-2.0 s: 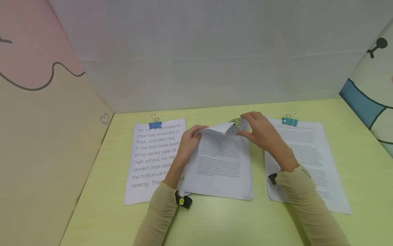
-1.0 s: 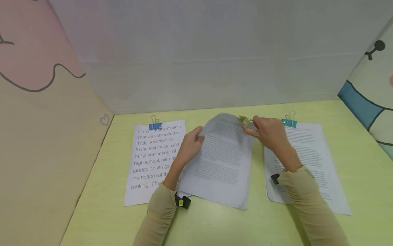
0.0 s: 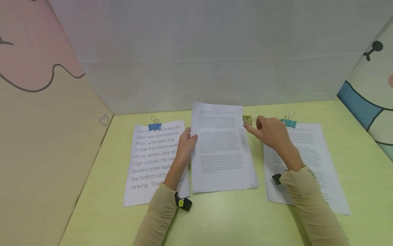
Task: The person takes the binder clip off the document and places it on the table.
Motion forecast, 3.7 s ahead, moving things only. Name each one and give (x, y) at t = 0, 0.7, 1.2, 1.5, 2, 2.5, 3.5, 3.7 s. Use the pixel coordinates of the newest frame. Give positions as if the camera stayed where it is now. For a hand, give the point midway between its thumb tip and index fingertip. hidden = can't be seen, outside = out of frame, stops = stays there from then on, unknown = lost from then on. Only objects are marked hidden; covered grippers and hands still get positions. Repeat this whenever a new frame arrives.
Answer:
yellow binder clip: (248, 120) (248, 130) (253, 132) (255, 136) (257, 138) (257, 142) (258, 145) (258, 146)
right hand: (251, 128) (250, 136) (255, 137) (258, 139) (260, 140) (259, 144) (257, 143) (256, 142)

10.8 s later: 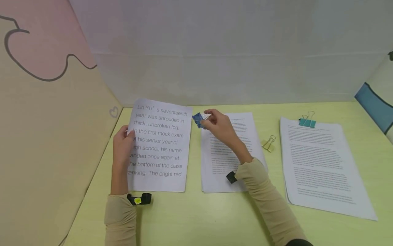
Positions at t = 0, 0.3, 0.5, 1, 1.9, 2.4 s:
blue binder clip: (198, 120) (199, 125) (198, 126) (200, 134) (196, 145) (194, 148)
right hand: (201, 117) (201, 119) (200, 120) (199, 127) (193, 139) (190, 141)

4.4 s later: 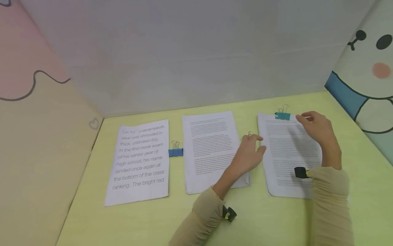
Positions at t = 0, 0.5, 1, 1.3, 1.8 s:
thick small-print paper document: (295, 155) (295, 155) (299, 159) (302, 154) (287, 140)
left hand: (262, 141) (270, 149) (266, 145) (277, 152) (256, 135)
right hand: (301, 116) (321, 123) (322, 131) (324, 123) (315, 107)

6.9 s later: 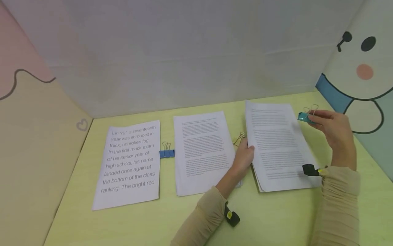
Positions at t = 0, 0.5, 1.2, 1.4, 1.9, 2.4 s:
teal binder clip: (306, 117) (303, 122) (309, 126) (310, 126) stops
left hand: (253, 142) (254, 144) (262, 142) (266, 149) (273, 163) (266, 154)
right hand: (307, 113) (305, 119) (313, 122) (314, 123) (312, 125) (321, 122)

